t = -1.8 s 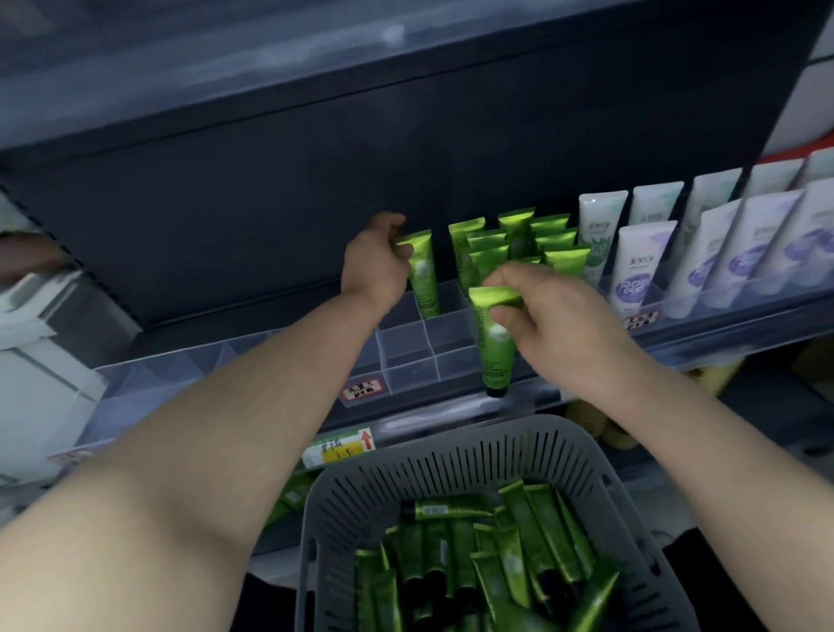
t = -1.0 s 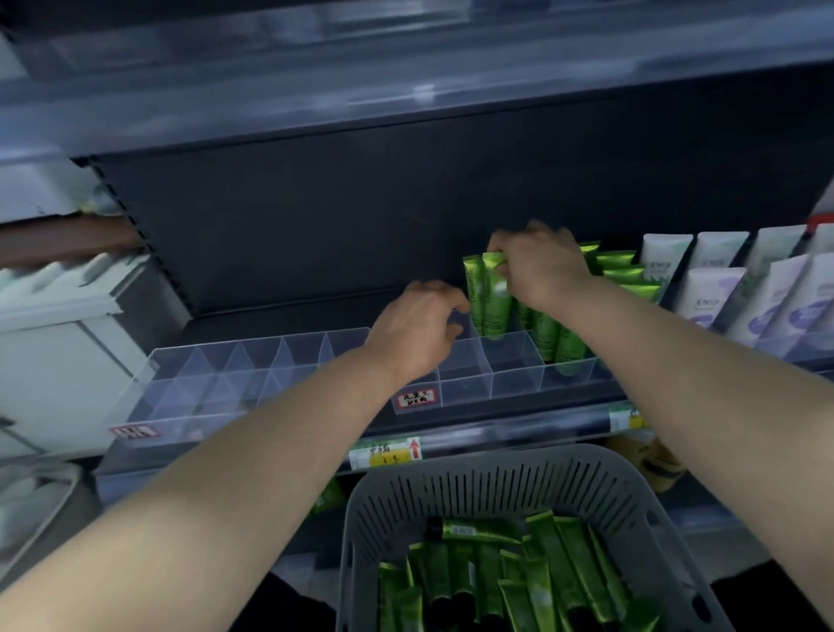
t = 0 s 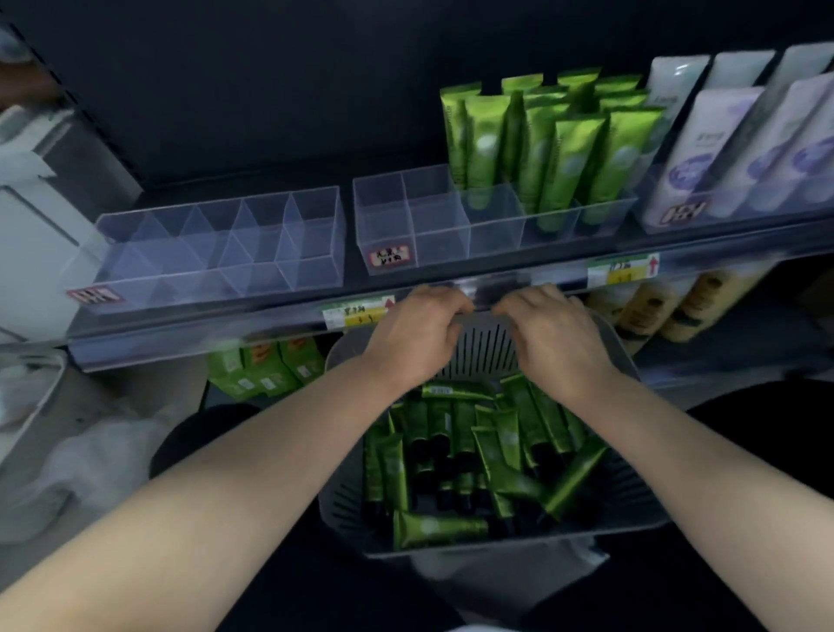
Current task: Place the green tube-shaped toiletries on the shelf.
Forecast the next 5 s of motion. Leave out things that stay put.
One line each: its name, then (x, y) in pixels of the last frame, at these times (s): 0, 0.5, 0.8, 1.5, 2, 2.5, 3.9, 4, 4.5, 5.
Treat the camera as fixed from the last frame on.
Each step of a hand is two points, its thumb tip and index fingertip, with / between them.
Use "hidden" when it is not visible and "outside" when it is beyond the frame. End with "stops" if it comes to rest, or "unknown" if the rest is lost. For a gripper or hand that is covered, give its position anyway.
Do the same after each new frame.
green tube: (493, 466) (493, 466) (493, 466) (493, 466) (500, 469) (475, 307) (411, 156) stops
green tube: (517, 482) (517, 482) (511, 480) (541, 410) (536, 413) (531, 313) (445, 96) (436, 105) (436, 159) (438, 160)
left hand: (454, 321)/(470, 305) (445, 414)/(457, 401) (437, 416)/(449, 403) (465, 434)/(479, 423) (490, 427)/(489, 427) (457, 257)/(465, 256) (371, 113)/(381, 89) (361, 123)/(377, 100) (361, 150)/(382, 130) (416, 237)/(442, 223)
right hand: (522, 337)/(499, 313) (516, 471)/(492, 445) (502, 488)/(493, 467) (536, 385)/(528, 373) (532, 388)/(521, 380) (536, 280)/(523, 262) (450, 36)/(434, 14) (440, 50)/(423, 32) (448, 127)/(419, 94) (493, 230)/(470, 211)

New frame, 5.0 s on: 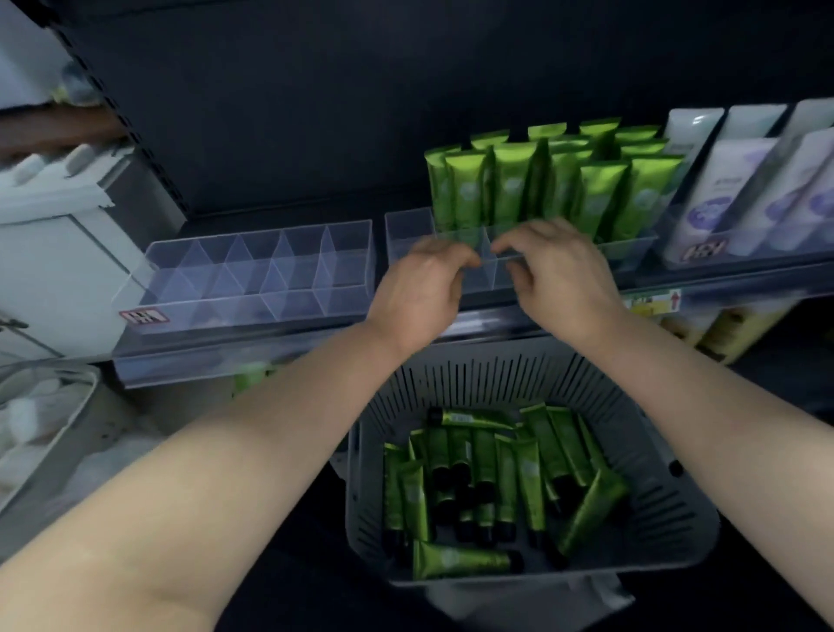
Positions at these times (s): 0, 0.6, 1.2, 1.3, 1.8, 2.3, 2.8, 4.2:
green tube: hidden hidden hidden hidden hidden hidden (471, 480) (503, 206)
green tube: (590, 512) (589, 515) (552, 478) (539, 460) (526, 450) (536, 449) (543, 448) (594, 268)
left hand: (448, 269)/(472, 257) (469, 428)/(487, 421) (436, 446)/(447, 427) (441, 445)/(452, 429) (455, 463)/(464, 454) (457, 465)/(462, 459) (478, 485)/(465, 474) (511, 173)/(523, 145)
right hand: (521, 264)/(499, 247) (595, 452)/(571, 451) (537, 450)/(526, 435) (531, 439)/(523, 424) (518, 427)/(506, 416) (529, 425)/(514, 413) (537, 422)/(527, 410) (602, 230)/(588, 207)

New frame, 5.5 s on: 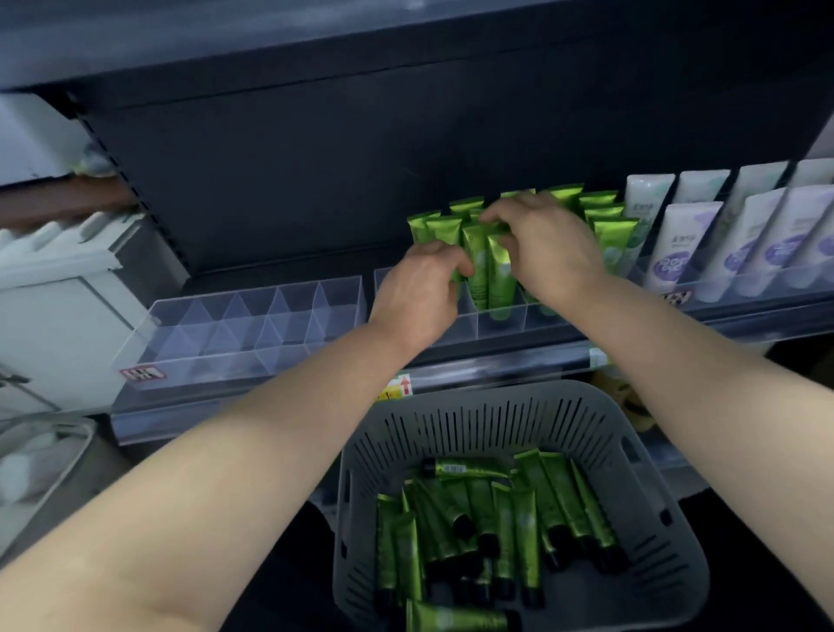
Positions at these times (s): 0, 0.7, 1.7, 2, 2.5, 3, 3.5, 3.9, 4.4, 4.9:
green tube: hidden hidden hidden hidden (462, 505) (465, 473) (436, 256) (439, 272) stops
green tube: (526, 545) (526, 545) (510, 511) (505, 506) (515, 502) (512, 470) (521, 329) (509, 317) (454, 252) (455, 285)
left hand: (443, 281)/(466, 269) (443, 464)/(460, 454) (434, 531)/(462, 507) (452, 512)/(450, 506) (468, 530)/(451, 508) (477, 453)/(469, 449) (428, 222)/(424, 210) (423, 235)/(435, 227) (403, 257)/(425, 253) (406, 280)/(428, 272)
right hand: (513, 233)/(487, 210) (548, 463)/(520, 449) (509, 479)/(506, 475) (507, 472)/(491, 459) (513, 468)/(503, 462) (515, 437)/(505, 430) (535, 291)/(522, 277) (520, 276)/(506, 260) (463, 208)/(453, 194) (463, 242)/(443, 226)

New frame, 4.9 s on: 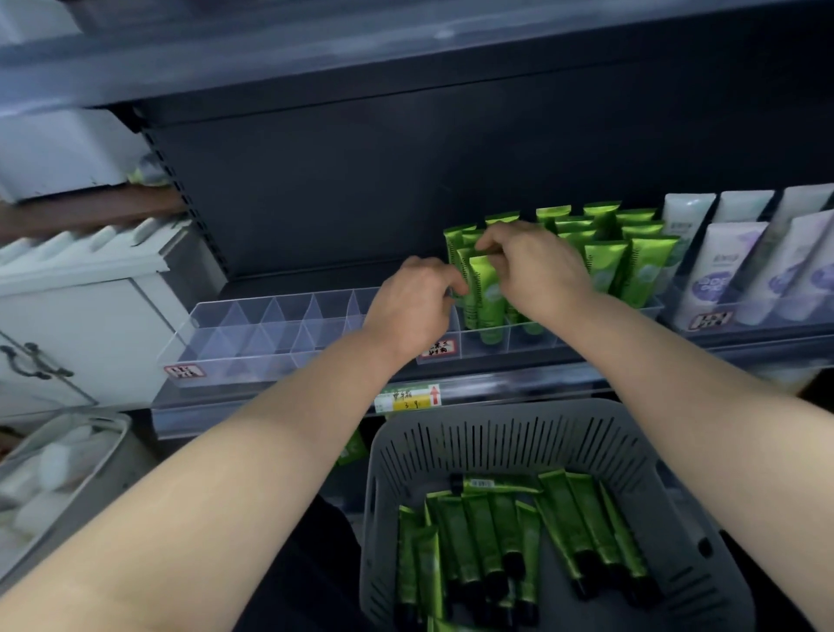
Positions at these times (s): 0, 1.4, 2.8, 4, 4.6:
green tube: hidden hidden (488, 541) (493, 577) (488, 447)
green tube: (559, 545) hidden (572, 596) (552, 548) (527, 457)
left hand: (443, 290)/(464, 283) (448, 514)/(456, 488) (447, 522)/(465, 500) (500, 543)/(481, 502) (481, 404)/(485, 405)
right hand: (500, 255)/(481, 239) (527, 550)/(495, 512) (541, 538)/(536, 527) (538, 498)/(533, 493) (526, 421)/(514, 414)

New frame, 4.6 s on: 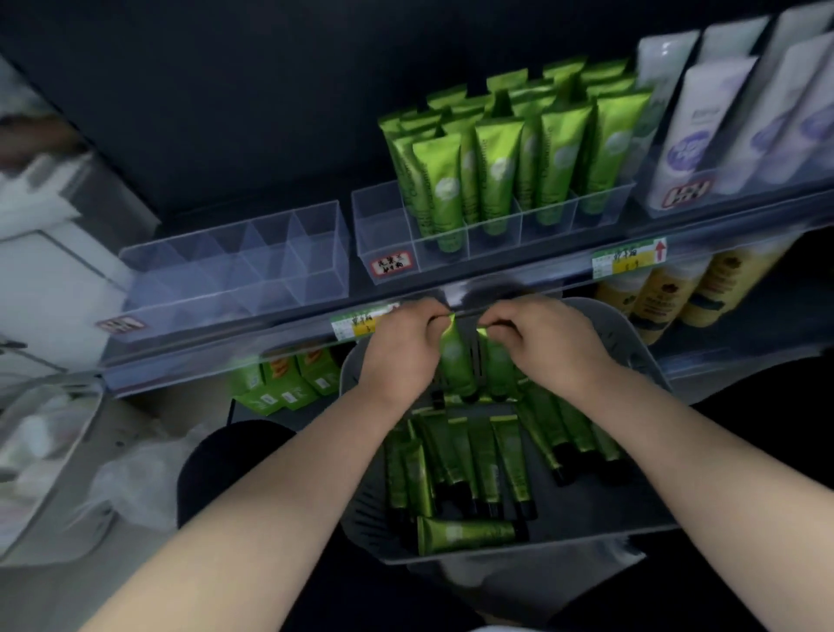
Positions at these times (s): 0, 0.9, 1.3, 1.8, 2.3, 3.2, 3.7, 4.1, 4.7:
green tube: (455, 358) (364, 167) (352, 164) stops
green tube: (496, 362) (462, 268) (428, 239) (370, 154) (387, 185) (380, 181) stops
green tube: (513, 463) (513, 463) (513, 463) (513, 463) (513, 463) (513, 463) (513, 463) (514, 458) (504, 444)
left hand: (441, 315)/(447, 316) (343, 116)/(358, 121) (325, 153)/(326, 124) (302, 173)/(316, 157) (309, 186)/(325, 169) (440, 365)/(452, 355) (440, 428)/(453, 415) (427, 430)/(433, 412) (457, 443)/(442, 402)
right hand: (490, 326)/(478, 321) (447, 204)/(431, 202) (402, 162)/(385, 160) (337, 81)/(319, 85) (363, 122)/(338, 119) (516, 369)/(495, 366) (530, 430)/(496, 403) (509, 418)/(500, 410) (495, 412)/(486, 408)

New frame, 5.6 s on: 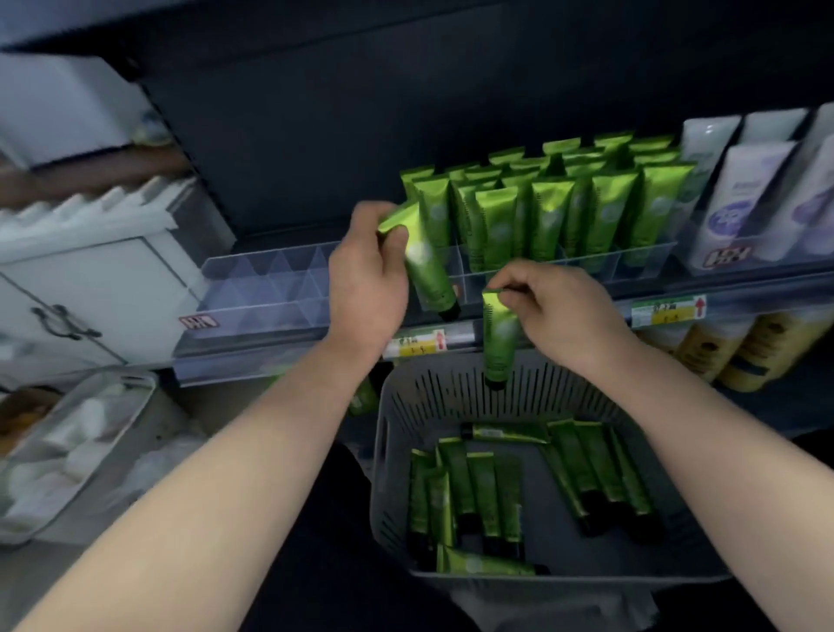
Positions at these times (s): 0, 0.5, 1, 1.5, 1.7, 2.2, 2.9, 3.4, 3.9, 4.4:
gray plastic basket: (541, 472) (541, 472) (541, 472) (541, 472) (541, 472) (541, 472) (541, 472) (541, 472) (541, 472) (408, 498)
green tube: (424, 258) (426, 230) (418, 232) stops
green tube: (498, 339) (500, 296) (442, 204) (440, 241) stops
left hand: (397, 227)/(396, 213) (409, 194)/(412, 181) (385, 217)/(398, 200) (387, 239)/(407, 236) (393, 258)/(414, 257) (414, 356)/(434, 356) (415, 410)/(430, 403) (396, 423)/(420, 414) (372, 455)/(400, 439) (279, 465)/(302, 455)
right hand: (503, 290)/(487, 285) (501, 247)/(484, 245) (447, 145)/(431, 143) (446, 197)/(421, 189) (458, 210)/(435, 197) (550, 365)/(524, 350) (556, 394)/(529, 376) (563, 396)/(541, 378) (613, 448)/(596, 440) (497, 455)/(481, 453)

